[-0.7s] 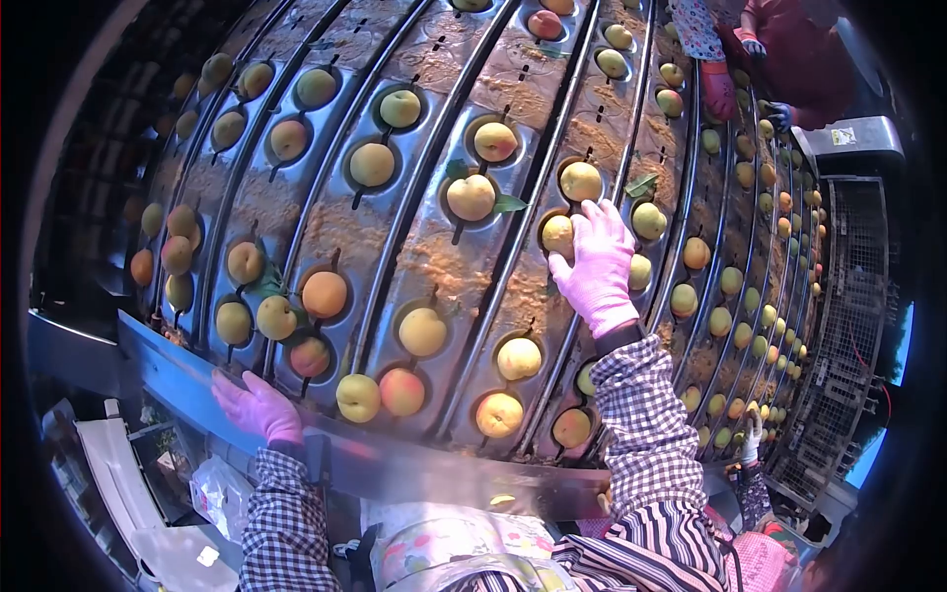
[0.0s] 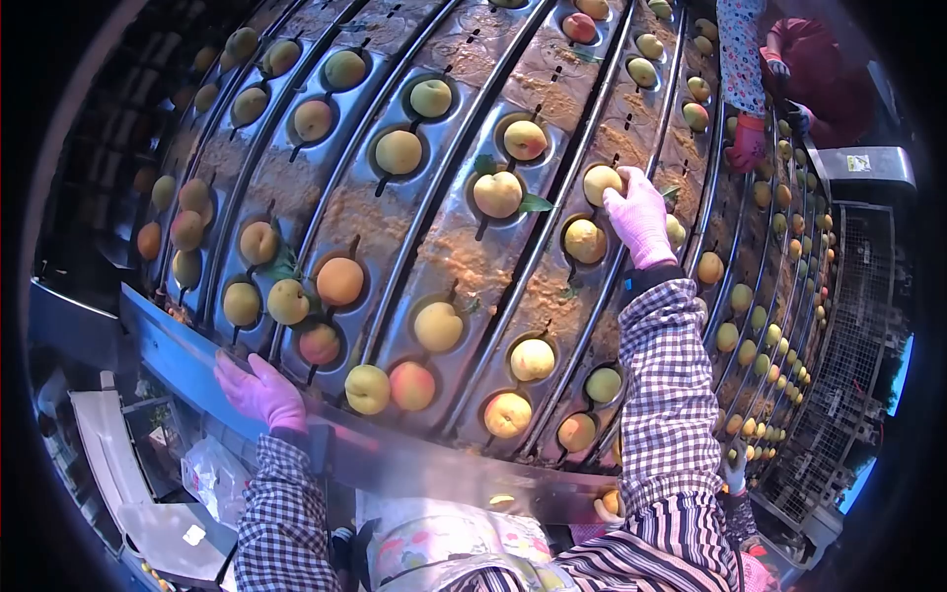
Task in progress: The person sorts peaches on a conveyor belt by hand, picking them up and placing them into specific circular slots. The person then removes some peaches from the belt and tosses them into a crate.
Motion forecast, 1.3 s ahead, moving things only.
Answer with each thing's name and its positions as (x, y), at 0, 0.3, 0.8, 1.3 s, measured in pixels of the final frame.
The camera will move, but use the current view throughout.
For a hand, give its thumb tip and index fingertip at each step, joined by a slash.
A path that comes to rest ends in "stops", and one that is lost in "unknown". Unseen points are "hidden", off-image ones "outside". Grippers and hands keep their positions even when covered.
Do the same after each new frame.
left hand: (249, 355)/(216, 351) (239, 348)/(206, 344) (200, 322)/(172, 319) (192, 316)/(165, 312)
right hand: (607, 187)/(620, 169) (608, 191)/(623, 184) (555, 160)/(578, 137) (517, 150)/(520, 116)

